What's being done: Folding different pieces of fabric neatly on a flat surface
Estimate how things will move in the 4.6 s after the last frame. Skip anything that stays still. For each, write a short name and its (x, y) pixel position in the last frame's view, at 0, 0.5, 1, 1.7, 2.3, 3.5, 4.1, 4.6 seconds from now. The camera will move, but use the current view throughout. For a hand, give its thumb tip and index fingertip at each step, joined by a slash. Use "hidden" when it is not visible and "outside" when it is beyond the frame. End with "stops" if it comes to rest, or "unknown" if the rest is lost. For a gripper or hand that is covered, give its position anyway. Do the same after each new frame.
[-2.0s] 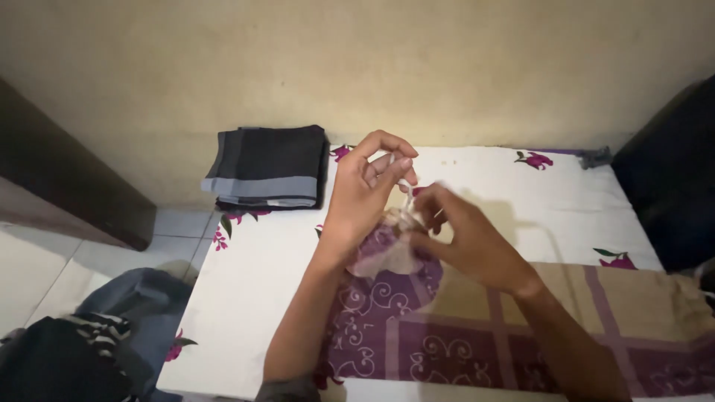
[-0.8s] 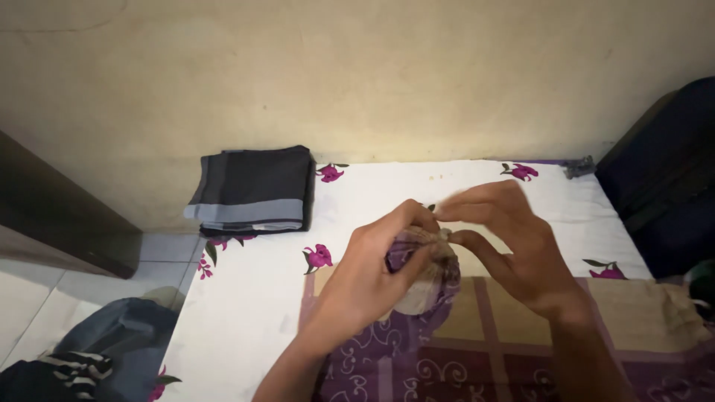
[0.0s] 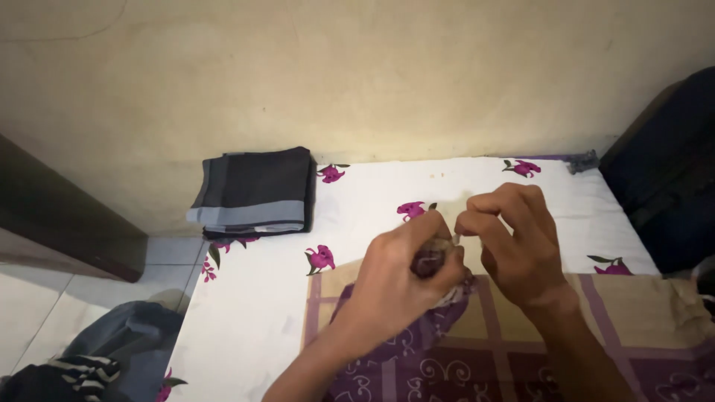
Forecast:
purple and beige patterned bolster cover: (475, 346) (483, 351) (482, 352) (485, 355) (485, 356) (416, 346) (408, 346) (407, 348)
left hand: (455, 252)/(446, 256) (468, 257)/(458, 285) (470, 259)/(461, 279) (486, 274)/(463, 262) (463, 260)/(455, 270) (44, 401)/(48, 377) (131, 366)/(135, 366) (128, 369)/(154, 382)
right hand: (500, 209)/(467, 226) (505, 217)/(478, 240) (483, 239)/(477, 235) (486, 231)/(478, 237) (482, 229)/(476, 237) (540, 306)/(531, 298) (526, 309)/(514, 299) (515, 309)/(509, 302)

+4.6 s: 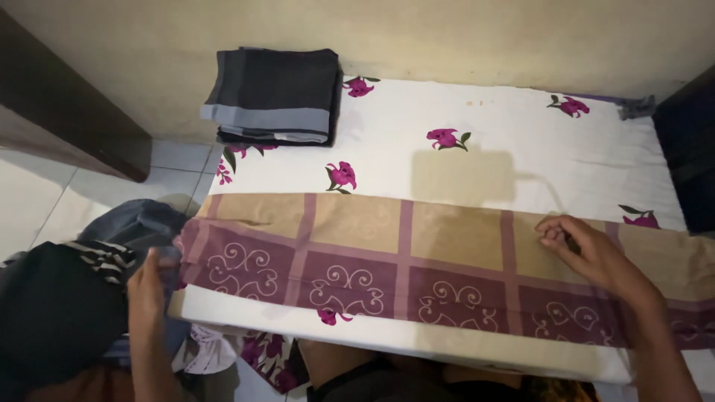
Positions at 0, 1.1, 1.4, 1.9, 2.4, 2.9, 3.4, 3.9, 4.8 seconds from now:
left hand: (155, 251)/(179, 265) (170, 270)/(174, 285) (165, 261)/(167, 266) (178, 262)/(162, 227) (170, 273)/(145, 229) (171, 268)/(156, 229) (174, 273)/(175, 250) (310, 262)/(335, 242) (274, 237)/(265, 203)
right hand: (544, 244)/(537, 237) (547, 242)/(540, 234) (555, 289)/(556, 265) (652, 334)/(631, 308) outside/(693, 303) outside/(694, 304) outside/(691, 300) (469, 277)/(470, 233) (464, 277)/(463, 228)

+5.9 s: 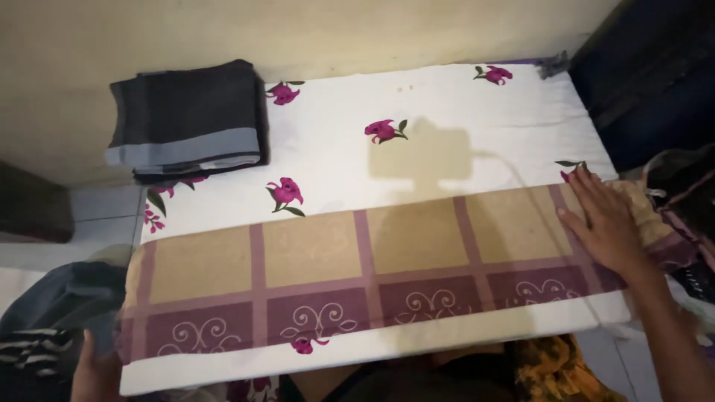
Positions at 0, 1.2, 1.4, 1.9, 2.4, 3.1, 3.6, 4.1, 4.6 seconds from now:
purple and beige patterned bolster cover: (385, 268) (464, 255) (472, 253) (484, 262) (494, 248) (452, 256) (404, 264) (448, 260) (454, 260)
left hand: (87, 319)/(115, 311) (461, 314)/(477, 276) (427, 302)/(424, 243) (334, 256)/(311, 229) (368, 266)/(375, 244) (329, 268)/(325, 223) (271, 277)/(255, 240) (333, 276)/(319, 234) (349, 279)/(332, 235)
right hand: (563, 213)/(571, 174) (452, 291)/(449, 263) (483, 257)/(485, 231) (629, 230)/(622, 212) (642, 235)/(709, 206) (594, 234)/(647, 200) (556, 239)/(590, 206) (630, 238)/(672, 210) (628, 237)/(676, 208)

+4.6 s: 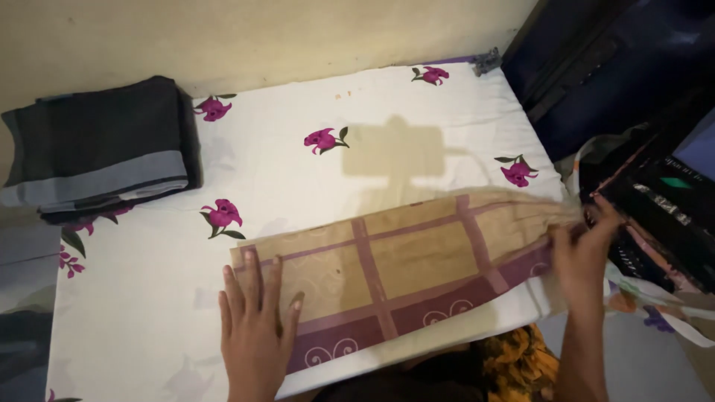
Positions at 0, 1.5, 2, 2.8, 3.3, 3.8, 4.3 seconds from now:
purple and beige patterned bolster cover: (408, 268) (404, 266) (404, 296) (383, 270) (378, 261) (381, 265) (460, 245)
left hand: (300, 302)/(277, 259) (253, 344)/(271, 332) (201, 303)/(212, 284) (249, 323)/(238, 289) (258, 320)/(241, 287) (278, 338)/(241, 278) (464, 302)/(484, 261)
right hand: (564, 227)/(602, 196) (537, 266)/(511, 245) (572, 202)/(546, 188) (482, 214)/(495, 191) (500, 194)/(516, 173) (413, 259)/(417, 206) (476, 313)/(446, 217)

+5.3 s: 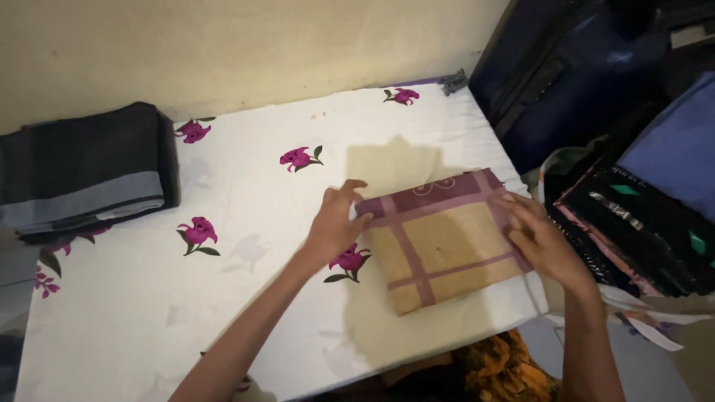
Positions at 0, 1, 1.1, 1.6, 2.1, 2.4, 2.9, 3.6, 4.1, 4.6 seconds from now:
purple and beige patterned bolster cover: (445, 240) (446, 239) (446, 239) (446, 239) (453, 242) (436, 247) (315, 283) (301, 265) (158, 218) (46, 137)
left hand: (373, 220)/(366, 189) (432, 319)/(429, 297) (440, 277)/(439, 235) (431, 286)/(419, 219) (389, 220)/(367, 207) (369, 223)/(360, 226) (167, 240)/(253, 234) (252, 233)/(250, 209) (66, 203)/(59, 150) outside
right hand: (512, 232)/(494, 198) (461, 220)/(450, 185) (463, 214)/(455, 181) (484, 211)/(490, 176) (477, 229)/(479, 195) (463, 234)/(465, 189) (290, 245)/(226, 222) (396, 262)/(396, 239) (234, 251)/(222, 247) (120, 147)/(121, 124)

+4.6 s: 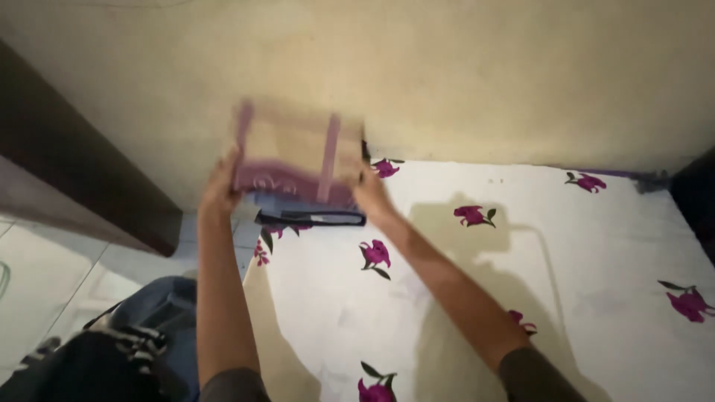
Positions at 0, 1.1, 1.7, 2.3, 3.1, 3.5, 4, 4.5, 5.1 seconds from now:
purple and beige patterned bolster cover: (299, 154) (293, 177) stops
black cloth garment: (84, 374) (84, 374) (84, 374) (84, 374) (84, 374) outside (265, 294) (541, 214) (521, 254)
left hand: (239, 139)/(223, 153) (300, 156)/(290, 129) (348, 172)/(348, 147) (349, 177)/(347, 154) (140, 360)/(124, 352) (87, 378)/(71, 393) (213, 269)/(195, 250) (460, 178)/(478, 147) (501, 233)/(460, 163)
right hand: (342, 173)/(345, 155) (377, 167)/(385, 159) (389, 171)/(390, 166) (368, 177)/(371, 169) (392, 245)/(386, 230) (396, 251)/(390, 244) (394, 291)/(384, 261) (585, 241)/(648, 186) (552, 280)/(544, 212)

